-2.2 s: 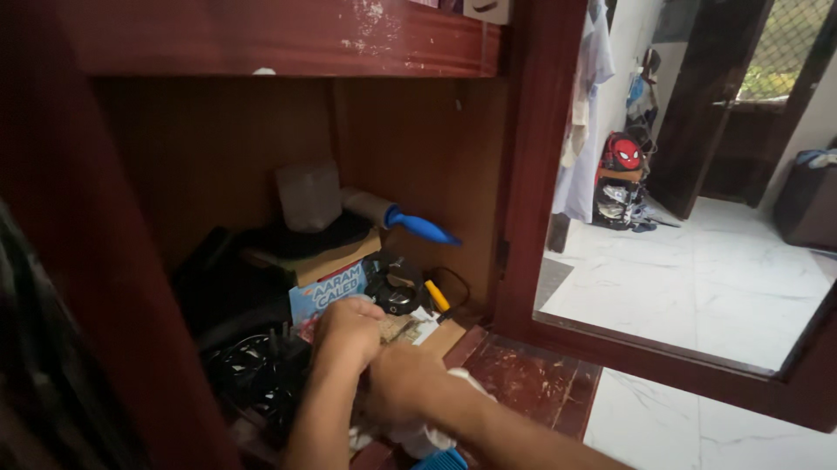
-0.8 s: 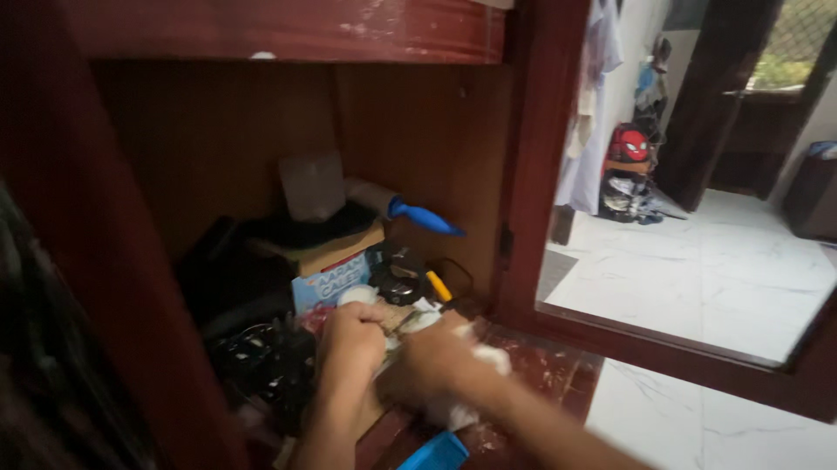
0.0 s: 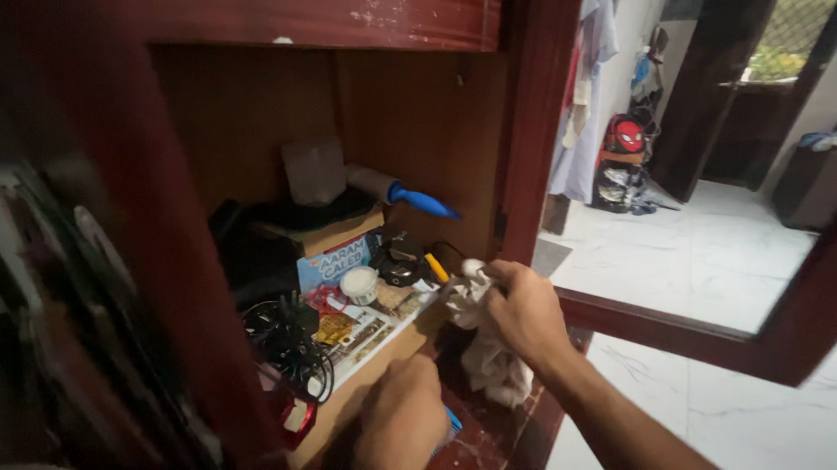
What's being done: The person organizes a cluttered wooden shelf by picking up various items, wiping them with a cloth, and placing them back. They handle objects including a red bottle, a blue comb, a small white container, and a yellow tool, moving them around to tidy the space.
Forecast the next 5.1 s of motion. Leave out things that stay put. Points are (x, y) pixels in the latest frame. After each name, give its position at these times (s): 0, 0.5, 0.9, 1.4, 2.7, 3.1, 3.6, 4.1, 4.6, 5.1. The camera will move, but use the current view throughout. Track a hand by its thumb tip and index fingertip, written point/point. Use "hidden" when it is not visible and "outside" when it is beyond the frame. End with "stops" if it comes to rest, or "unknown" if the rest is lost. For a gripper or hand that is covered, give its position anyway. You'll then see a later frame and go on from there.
white cloth: (487, 339) (519, 382) (512, 366) (522, 338) (497, 385) (525, 376) (533, 395) (475, 419) (504, 409) (504, 409)
blue comb: (451, 420) (445, 405) (446, 341) (465, 334) (404, 366) (415, 391) (434, 344) (226, 274) (234, 289) (237, 297)
left hand: (426, 411)/(424, 393) (429, 384)/(425, 387) (431, 336)/(432, 322) (448, 316)/(446, 310) (411, 288)/(404, 279) (406, 300)/(397, 305) (424, 323)/(418, 331) (241, 279)/(227, 280) (279, 301)/(235, 278) (258, 313)/(237, 303)
right hand: (495, 293)/(486, 279) (520, 327)/(510, 322) (453, 388)/(460, 347) (482, 345)/(496, 315) (448, 432)/(436, 398) (457, 373)/(456, 359) (440, 338)/(427, 338) (417, 460)/(413, 405) outside/(368, 469) (389, 374)/(395, 391)

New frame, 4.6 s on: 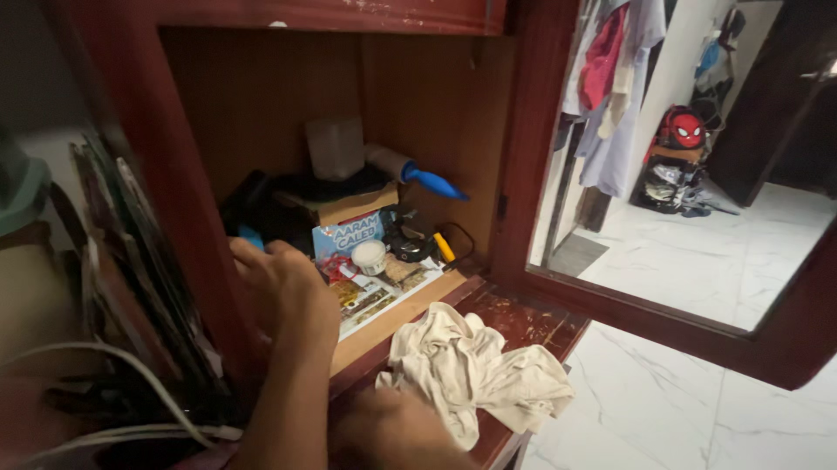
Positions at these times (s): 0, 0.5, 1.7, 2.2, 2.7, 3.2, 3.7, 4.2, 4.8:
white cloth: (471, 369) (471, 369) (441, 283) (440, 291) (408, 276) (417, 279) (424, 284) (438, 274) (429, 270)
blue comb: (251, 243) (255, 251) (273, 273) stops
bundle of black cables: hidden hidden (298, 273) (303, 284) (301, 293) (305, 286) (306, 278) stops
left hand: (288, 257)/(253, 234) (269, 265)/(254, 256) (382, 315)/(362, 295) (373, 287)/(367, 282) (357, 280)/(345, 289) (361, 273)/(347, 266) (353, 241)/(350, 232) (387, 252)/(363, 226) (357, 230)/(347, 216)
right hand: (359, 437)/(354, 413) (378, 330)/(382, 347) (411, 315)/(430, 294) (382, 316)/(386, 305) (393, 311)/(390, 290) (408, 307)/(409, 295) (380, 318)/(361, 304) (393, 308)/(382, 289) (360, 300)/(365, 292)

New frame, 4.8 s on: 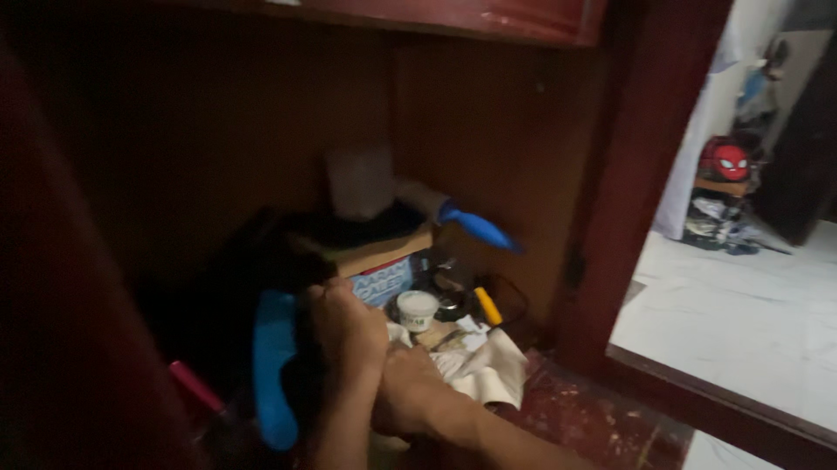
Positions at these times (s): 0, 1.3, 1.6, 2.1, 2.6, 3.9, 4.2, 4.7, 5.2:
white cloth: (464, 368) (420, 367) (420, 351) (422, 364) (376, 407) (430, 350) (417, 360) (392, 375) (337, 395)
blue comb: (271, 368) (271, 368) (271, 368) (271, 368) (271, 368) (271, 368) (271, 368) (252, 339) (284, 330)
left hand: (361, 301)/(348, 283) (321, 298)/(330, 298) (318, 301)/(322, 291) (347, 314)/(341, 299) (361, 320)/(358, 306) (402, 422)/(401, 417) (397, 461)/(392, 454) (302, 363)/(251, 354) (289, 363)/(254, 346)
right hand: (366, 403)/(373, 388) (365, 409)/(347, 396) (346, 394)/(341, 369) (380, 413)/(362, 391) (392, 419)/(362, 395) (434, 412)/(439, 387) (433, 407)/(442, 382) (400, 437)/(397, 386) (371, 433)/(347, 405)

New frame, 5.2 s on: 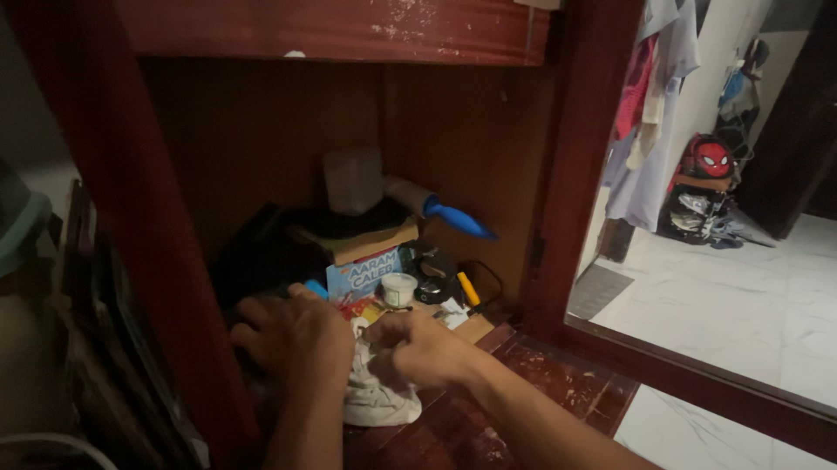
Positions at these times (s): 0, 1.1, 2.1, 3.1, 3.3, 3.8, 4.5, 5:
white cloth: (377, 389) (377, 389) (377, 389) (382, 360) (406, 336) (392, 365) stops
blue comb: (314, 290) (423, 260) (426, 271) (473, 279) stops
red-capped bottle: (232, 322) (232, 322) (232, 322) (232, 322) (232, 322) (232, 322) (270, 313) (390, 257)
bundle of black cables: (307, 350) (307, 350) (307, 350) (302, 335) (296, 319) (293, 358) (302, 315) (302, 315)
left hand: (319, 314)/(291, 301) (431, 307)/(424, 281) (398, 343)/(395, 322) (356, 373)/(282, 343) (331, 333)/(269, 324) (334, 302)/(283, 310) (356, 281)/(302, 297) (427, 287)/(415, 257)
right hand: (382, 368)/(363, 350) (447, 307)/(448, 287) (457, 294)/(453, 266) (398, 380)/(390, 357) (413, 341)/(416, 314) (393, 360)/(393, 352) (362, 421)/(370, 395) (407, 336)/(408, 297)

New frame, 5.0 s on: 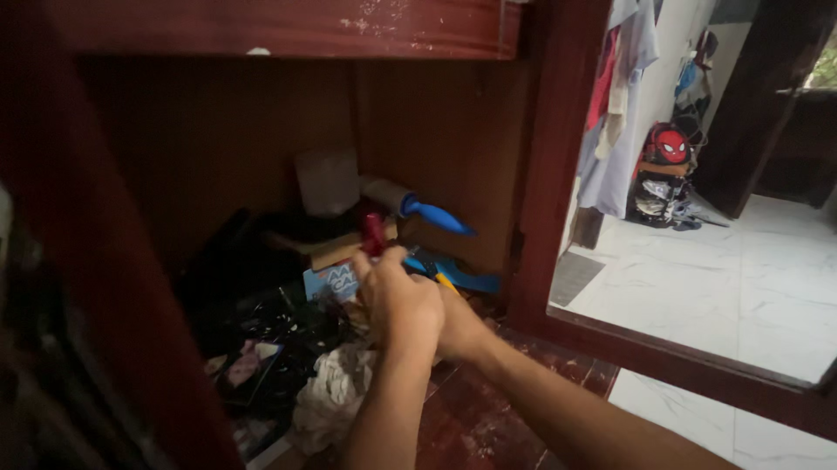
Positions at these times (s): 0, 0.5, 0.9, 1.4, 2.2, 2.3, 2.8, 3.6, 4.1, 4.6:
red-capped bottle: (374, 255) (390, 253) (351, 253) (369, 248) (360, 253) (362, 254) (357, 249) (364, 255) (361, 258) (383, 247)
small white container: (382, 287) (382, 287) (382, 287) (387, 286) (388, 288) (390, 288) (404, 296) (408, 299) (412, 304) (415, 303)
left hand: (414, 283)/(400, 252) (389, 284)/(378, 264) (344, 272)/(328, 253) (365, 276)/(351, 268) (363, 274)/(354, 270) (366, 276)/(356, 271) (359, 275)/(348, 267) (361, 286)/(352, 268) (341, 267)/(365, 280) (383, 279)/(376, 267)
right hand: (394, 334)/(394, 294) (385, 311)/(389, 289) (395, 306)/(393, 288) (400, 296)/(394, 265) (406, 300)/(399, 286) (414, 301)/(402, 286) (428, 314)/(413, 292) (435, 319)/(422, 295) (442, 324)/(424, 301) (444, 330)/(426, 300)

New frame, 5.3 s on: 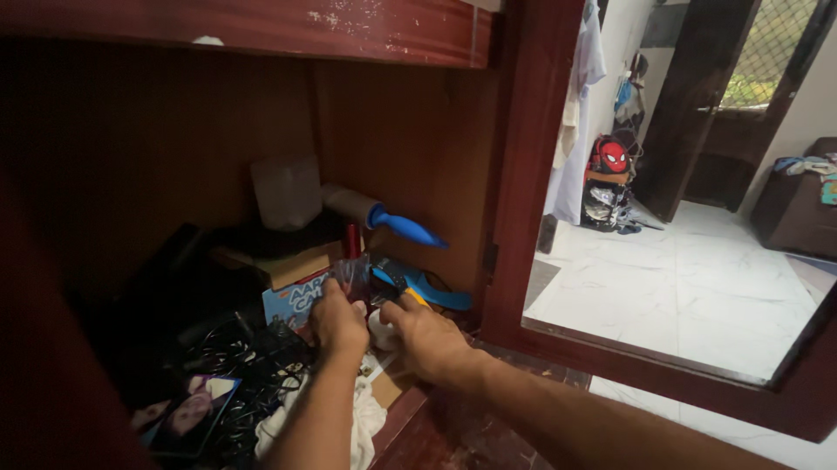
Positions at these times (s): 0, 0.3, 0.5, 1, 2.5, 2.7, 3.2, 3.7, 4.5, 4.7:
red-capped bottle: (351, 266) (348, 261) (349, 263) (357, 266) (339, 288) stops
small white container: (382, 328) (396, 322) (396, 325) (396, 324) (400, 335) (400, 335) (400, 335) (400, 335) (400, 335) hidden
portrait photo with white back: (190, 409) (190, 409) (190, 409) (190, 409) hidden (223, 331) (260, 327) (302, 320) (337, 304) (321, 301)
left hand: (358, 305)/(341, 289) (354, 302)/(333, 287) (348, 308)/(333, 288) (373, 302)/(345, 289) (235, 372)/(217, 376) (231, 362)/(235, 381) (220, 297)/(155, 398) (261, 301)/(213, 362) (301, 268)/(249, 331) (295, 272)/(243, 341)
right hand: (397, 363)/(388, 324) (416, 355)/(409, 317) (405, 363)/(408, 315) (397, 346)/(407, 318) (170, 398)/(142, 369) (226, 338)/(206, 322) (295, 345)/(310, 305) (313, 414)/(343, 349) (313, 418)/(316, 386) (327, 350)/(330, 308)

